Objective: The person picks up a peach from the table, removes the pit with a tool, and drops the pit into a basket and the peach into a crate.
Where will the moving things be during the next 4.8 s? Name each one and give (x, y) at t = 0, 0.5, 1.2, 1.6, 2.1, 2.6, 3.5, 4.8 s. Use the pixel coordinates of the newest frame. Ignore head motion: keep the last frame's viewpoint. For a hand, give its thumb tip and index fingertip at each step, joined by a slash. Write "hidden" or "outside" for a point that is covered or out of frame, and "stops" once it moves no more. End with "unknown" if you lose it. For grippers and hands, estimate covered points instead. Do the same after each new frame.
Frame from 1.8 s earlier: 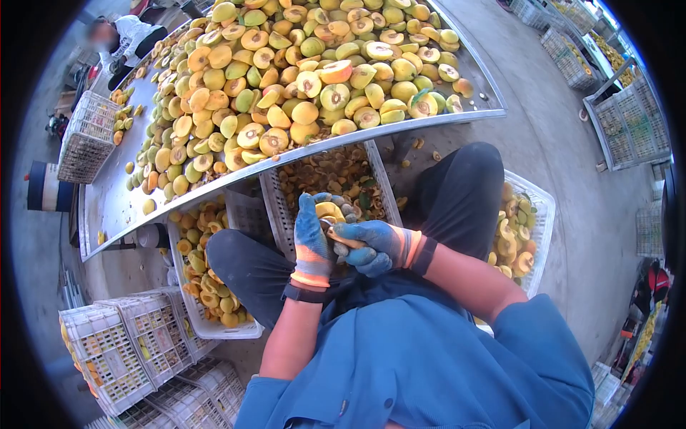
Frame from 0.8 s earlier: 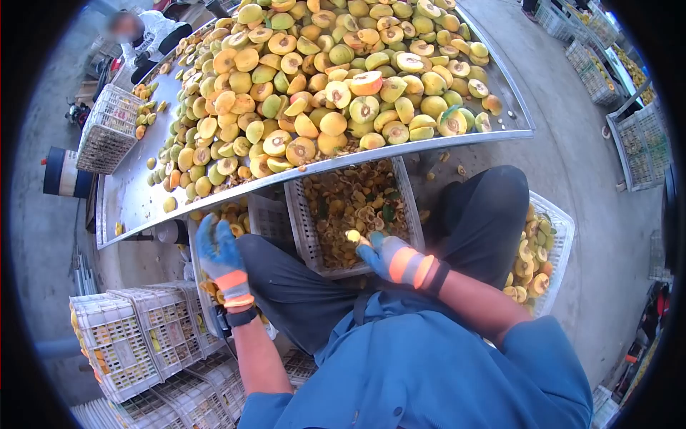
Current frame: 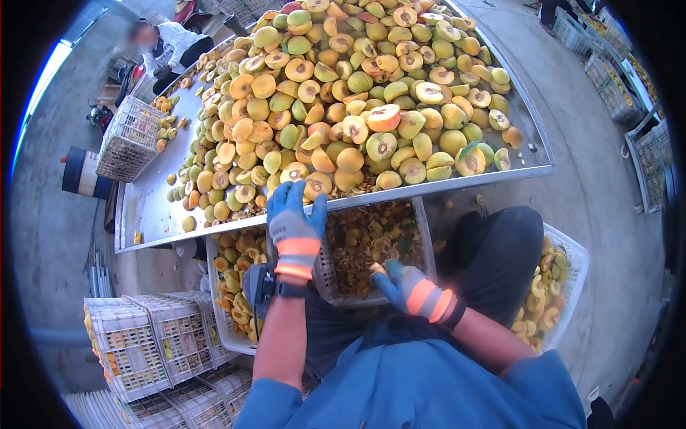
metal pitting tool with wooden handle: (378, 269) (379, 256) (351, 277) (355, 280) (359, 288) (364, 303) (367, 297) (351, 276)
yellow peach half: (316, 187) (322, 186) (332, 272) (341, 277) (346, 282) (359, 283) hidden hidden
yellow peach half: (294, 175) (294, 175) (294, 175) (294, 175) (294, 175) (294, 175) (294, 175) (332, 271)
left hand: (322, 200)/(306, 190) (322, 191)/(307, 180) (342, 270)/(330, 253) (348, 273)/(338, 262) (354, 273)/(348, 264) (332, 265)/(365, 269) (269, 198)/(253, 194) (320, 272)/(323, 252)
right hand: (376, 277)/(382, 276) (380, 273)/(382, 267) (351, 295)/(351, 278) (357, 298)/(352, 289) (360, 298)/(359, 306) (367, 300)/(377, 321) (364, 301)/(372, 303) (358, 297)/(350, 285)

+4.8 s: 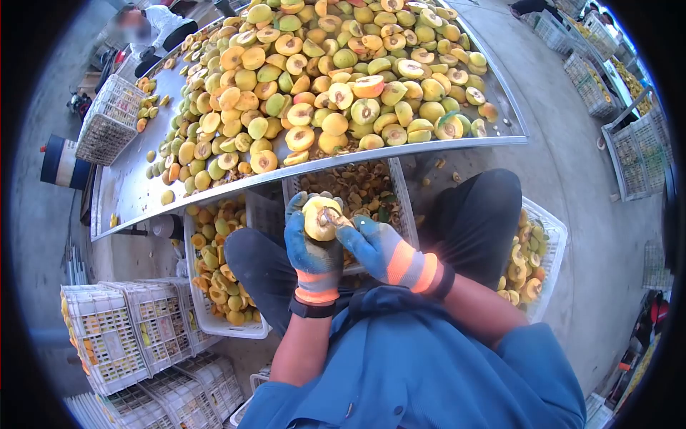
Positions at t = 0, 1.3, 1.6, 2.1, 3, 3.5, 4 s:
metal pitting tool with wooden handle: (340, 221) (340, 236) (339, 239) (350, 248) (360, 250) (350, 252) (347, 247)
yellow peach half: (320, 218) (331, 229) (334, 228) (342, 225) (356, 228) (341, 230) (252, 240)
left hand: (309, 215)/(312, 196) (312, 223)/(324, 210) (318, 218)/(328, 209) (322, 216)/(336, 209) (330, 217)/(355, 212) (316, 222)/(343, 212) (267, 230)/(258, 220)
right hand: (348, 242)/(339, 232) (346, 255)/(345, 261) (340, 243)/(344, 261) (348, 240)/(357, 263) (361, 241)/(370, 264) (352, 241)/(361, 269) (358, 268)/(356, 259)

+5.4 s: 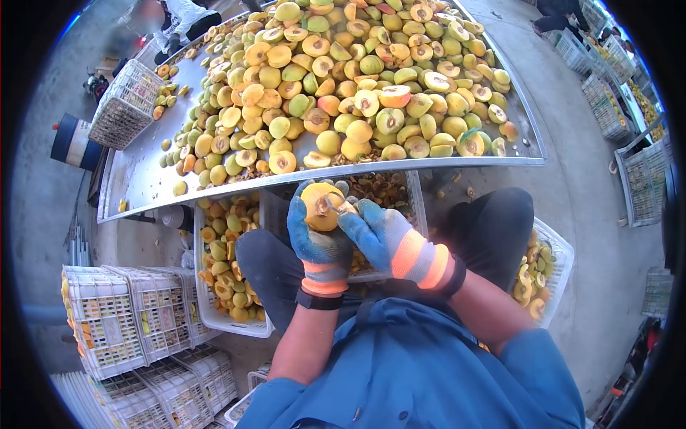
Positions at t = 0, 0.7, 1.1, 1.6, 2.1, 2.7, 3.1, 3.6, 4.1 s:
metal pitting tool with wooden handle: (344, 209) (355, 226) (356, 228) (361, 240) (362, 248) (375, 249) (369, 211) (355, 223) (359, 241)
yellow peach half: (322, 206) (340, 218) (344, 219) (355, 222) (318, 219) hidden hidden hidden hidden
yellow peach half: (316, 160) (316, 160) (316, 160) (316, 160) (316, 160) (316, 156) (309, 152) (341, 214) (351, 229)
peach pit: (325, 206) (346, 220) (348, 222) (355, 229) (360, 225) hidden hidden hidden hidden
left hand: (305, 201)/(315, 178) (330, 216)/(335, 200) (333, 215)/(339, 200) (327, 208)/(350, 202) (332, 213)/(315, 197) (318, 155)/(300, 151) (311, 147)/(304, 139) (317, 205)/(337, 190) (319, 215)/(350, 209)
right hand: (348, 222)/(346, 216) (363, 255)/(354, 228) (368, 255)/(357, 234) (360, 246)/(361, 265) (370, 249)/(370, 267) (374, 257)/(377, 258) (373, 228)/(368, 231) (356, 236)/(353, 235) (359, 254)/(356, 262)

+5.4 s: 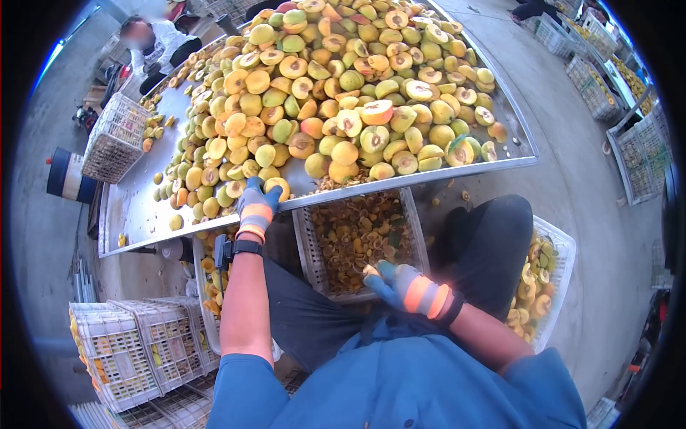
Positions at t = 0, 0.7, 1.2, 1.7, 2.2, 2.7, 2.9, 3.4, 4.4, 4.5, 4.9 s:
metal pitting tool with wooden handle: (370, 271) (338, 257) (348, 267) (357, 274) (348, 286) (368, 271) (384, 263) (352, 236) (350, 263) stops
yellow peach half: (277, 189) (321, 253) (337, 261) (350, 263) (294, 268) hidden hidden hidden hidden hidden hidden
yellow peach half: (344, 152) (344, 152) (344, 152) (344, 152) (344, 152) (344, 152) (348, 151) (315, 221) (338, 253) stops
left hand: (278, 186)/(262, 181) (312, 243)/(315, 227) (303, 247)/(332, 237) (319, 251)/(349, 241) (308, 258)/(287, 249) (322, 180)/(306, 162) (357, 162)/(342, 140) (301, 229)/(318, 204) (316, 250)/(337, 238) (320, 251)/(338, 238) (349, 252)/(340, 242)
right hand: (369, 278)/(376, 276) (341, 274)/(338, 256) (359, 288)/(347, 277) (360, 275)/(364, 294) (358, 285)/(367, 305) (370, 280)/(372, 281) (389, 274)/(381, 268) (357, 249)/(353, 256) (359, 276)/(349, 275) (356, 277)/(346, 279) (356, 274)/(346, 280)

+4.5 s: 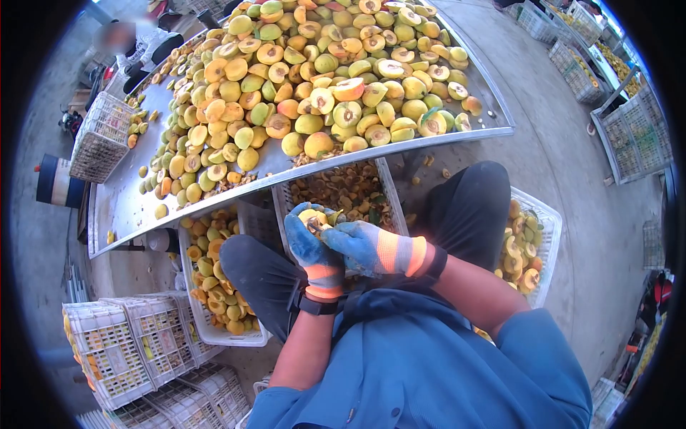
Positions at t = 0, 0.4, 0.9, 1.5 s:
left hand: (293, 216)/(310, 205) (322, 217)/(312, 208) (299, 211)/(322, 204) (337, 223)/(324, 211)
right hand: (329, 241)/(320, 245) (329, 238)/(321, 247) (330, 232)/(324, 241) (340, 250)/(331, 242)

